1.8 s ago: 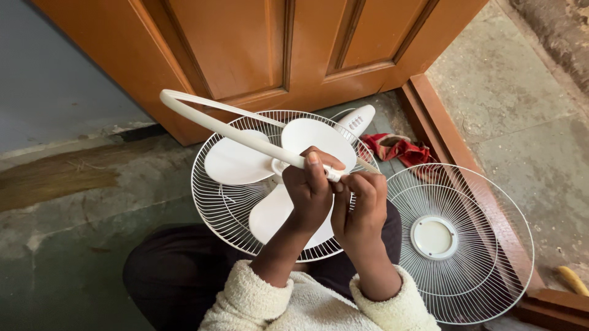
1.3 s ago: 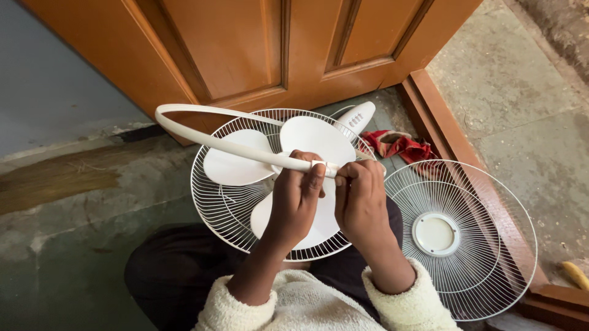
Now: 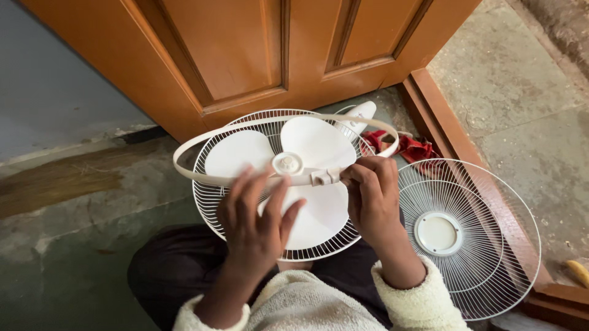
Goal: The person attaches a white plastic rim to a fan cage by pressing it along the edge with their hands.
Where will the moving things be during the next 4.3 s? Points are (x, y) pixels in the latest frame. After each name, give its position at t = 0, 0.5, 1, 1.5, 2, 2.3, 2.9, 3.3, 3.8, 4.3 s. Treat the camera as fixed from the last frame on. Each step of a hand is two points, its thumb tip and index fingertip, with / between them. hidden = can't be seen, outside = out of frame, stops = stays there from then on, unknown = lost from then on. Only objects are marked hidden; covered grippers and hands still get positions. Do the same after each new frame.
white plastic rim ring: (286, 150) (306, 151) (349, 135) (316, 140) (311, 157) (309, 160) (313, 159) (318, 158) (324, 154) (321, 154)
left hand: (299, 204)/(279, 187) (332, 212)/(329, 175) (323, 198)/(315, 180) (328, 192)/(327, 189) (324, 213)/(326, 203) (324, 225)/(322, 207) (325, 229)/(325, 221) (324, 232)/(325, 223) (323, 230)/(317, 223) (322, 225)/(318, 219)
right hand: (348, 177)/(350, 168) (348, 186)/(357, 180) (344, 196)/(334, 173) (352, 204)/(350, 181) (341, 220)/(348, 199) (346, 225)/(345, 209) (349, 231)/(344, 216) (348, 231)/(343, 218) (337, 226)/(341, 214) (344, 222)/(341, 214)

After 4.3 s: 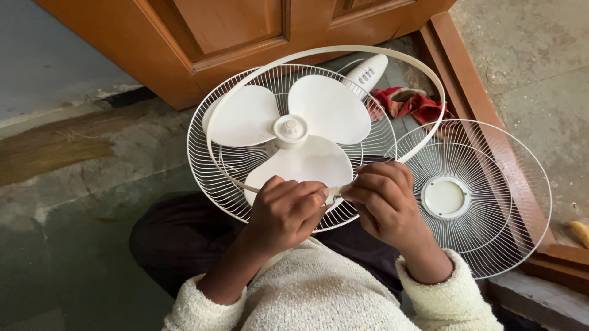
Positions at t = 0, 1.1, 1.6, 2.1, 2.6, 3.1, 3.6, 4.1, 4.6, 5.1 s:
white plastic rim ring: (325, 122) (327, 122) (325, 122) (324, 124) (325, 127) (303, 157) (301, 163) stops
white three-blade fan with rear cage: (291, 129) (291, 129) (291, 129) (291, 129) (291, 129) (291, 129) (291, 129) (281, 125) (282, 119) (285, 119)
left hand: (325, 202)/(320, 196) (330, 202)/(320, 200) (326, 201)/(322, 199) (329, 203)/(321, 201) (331, 202)/(320, 201) (323, 247)/(323, 246) (300, 256)/(297, 239) (211, 161)/(195, 147) (202, 164)/(197, 151) (200, 162)/(200, 158)
right hand: (350, 199)/(346, 191) (341, 201)/(348, 192) (342, 197)/(349, 183) (342, 194)/(343, 187) (343, 195)/(343, 190) (408, 151)/(416, 138) (395, 128)/(379, 138) (397, 130)/(394, 127) (395, 133)/(397, 128) (395, 136)/(396, 132)

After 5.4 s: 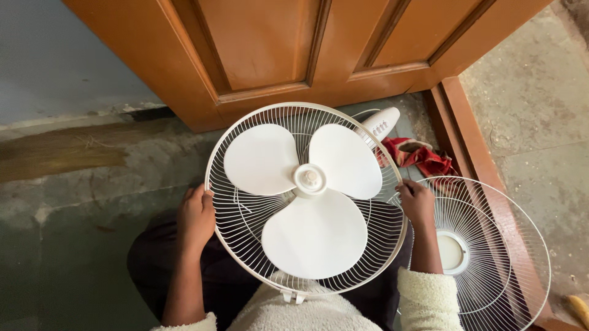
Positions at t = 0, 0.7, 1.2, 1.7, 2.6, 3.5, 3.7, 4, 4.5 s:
white three-blade fan with rear cage: (309, 178) (307, 176) (301, 171) (298, 168) (300, 168) (307, 171) stops
left hand: (208, 190)/(212, 186) (210, 190)/(215, 184) (218, 195)/(220, 193) (218, 198)/(219, 192) (219, 199)/(218, 193) (220, 203)/(219, 192) stops
right hand: (402, 185)/(401, 182) (401, 185)/(401, 183) (337, 132)/(335, 122) (278, 105)/(283, 105) (276, 112)/(278, 110) (325, 117)/(325, 112) (323, 116)/(324, 111) (324, 116)/(324, 111) (366, 138)/(363, 133)

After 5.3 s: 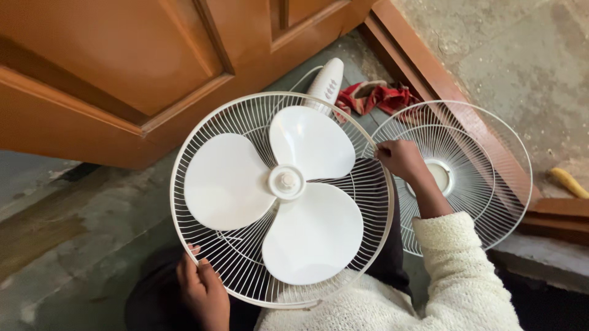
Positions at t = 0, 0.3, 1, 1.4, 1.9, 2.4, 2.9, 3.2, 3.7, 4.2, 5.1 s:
white plastic rim ring: (283, 200) (278, 200) (270, 191) (266, 187) (266, 184) (267, 179) (267, 176) (262, 179) (269, 189) (273, 185) (268, 179)
white three-blade fan with rear cage: (286, 182) (287, 186) (285, 186) (282, 186) (281, 185) (281, 181) (281, 180) (277, 180) (270, 189) (270, 189) (263, 187)
left hand: (203, 261)/(192, 243) (233, 279)/(201, 264) (281, 299)/(236, 276) (280, 302)/(246, 274) (285, 303)/(247, 274) (293, 296)/(270, 268) (304, 294)/(307, 274) (307, 294)/(298, 258) (287, 307)/(249, 289) (276, 304)/(234, 279) (265, 296)/(216, 276)
right hand: (377, 154)/(376, 149) (387, 180)/(389, 177) (385, 228)/(378, 216) (380, 230)/(375, 213) (379, 230)/(376, 210) (371, 243)/(372, 212) (362, 250)/(356, 232) (365, 252)/(348, 244) (374, 249)/(373, 221) (371, 243)/(383, 200) (376, 235)/(385, 195)

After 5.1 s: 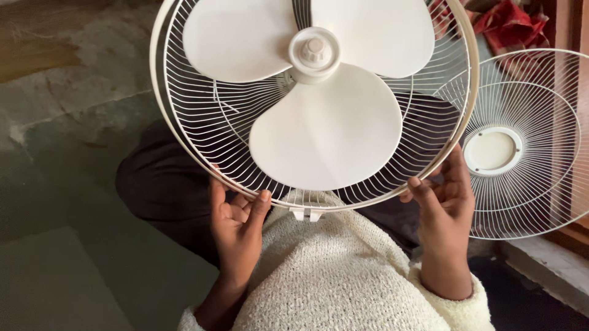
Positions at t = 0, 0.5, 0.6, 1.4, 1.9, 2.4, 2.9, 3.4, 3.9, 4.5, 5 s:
white plastic rim ring: (314, 63) (315, 63) (313, 63) (309, 93) (311, 105) (312, 103) (316, 108) (311, 111) stops
white three-blade fan with rear cage: (314, 52) (314, 51) (312, 52) (304, 62) (305, 68) (305, 65) (315, 76) (314, 82) (315, 82) (316, 87) (317, 88)
left hand: (265, 195)/(218, 156) (258, 189)/(216, 151) (251, 184)/(210, 147) (160, 91)/(168, 83) (186, 34)/(185, 45) (188, 32)/(196, 44) (186, 28)/(191, 43) (187, 19)/(193, 39) (189, 23)/(196, 44) (192, 27)/(194, 48) (190, 30)/(196, 53)
right hand: (413, 179)/(444, 139) (423, 173)/(449, 132) (431, 167)/(451, 127) (458, 75)/(453, 69) (430, 10)/(424, 15) (420, 3)/(417, 2) (425, 20)/(422, 16) (423, 28)/(423, 30) (423, 27)/(422, 30) (423, 28)/(425, 30) (426, 30)/(427, 32)

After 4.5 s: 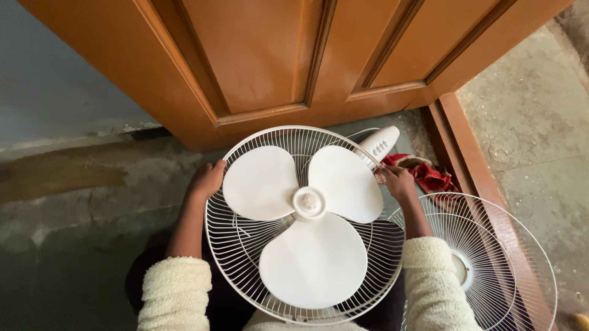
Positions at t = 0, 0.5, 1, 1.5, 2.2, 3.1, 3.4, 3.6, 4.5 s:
white plastic rim ring: (305, 223) (305, 223) (304, 222) (304, 221) (304, 223) (304, 224) (301, 225) (299, 224) (290, 211)
left hand: (223, 160)/(220, 171) (223, 163)/(223, 175) (223, 163)/(223, 172) (223, 160)/(222, 170) (224, 161)/(225, 170) (223, 164)/(224, 175) (220, 171)/(220, 179) (214, 176)/(216, 179) (199, 232)/(198, 224)
right hand: (381, 166)/(383, 166) (383, 168)/(385, 167) (384, 170)/(385, 165) (383, 167)/(385, 164) (384, 169)/(385, 167) (384, 172)/(386, 168) (382, 177)/(384, 171) (382, 178)/(385, 172) (391, 213)/(395, 211)

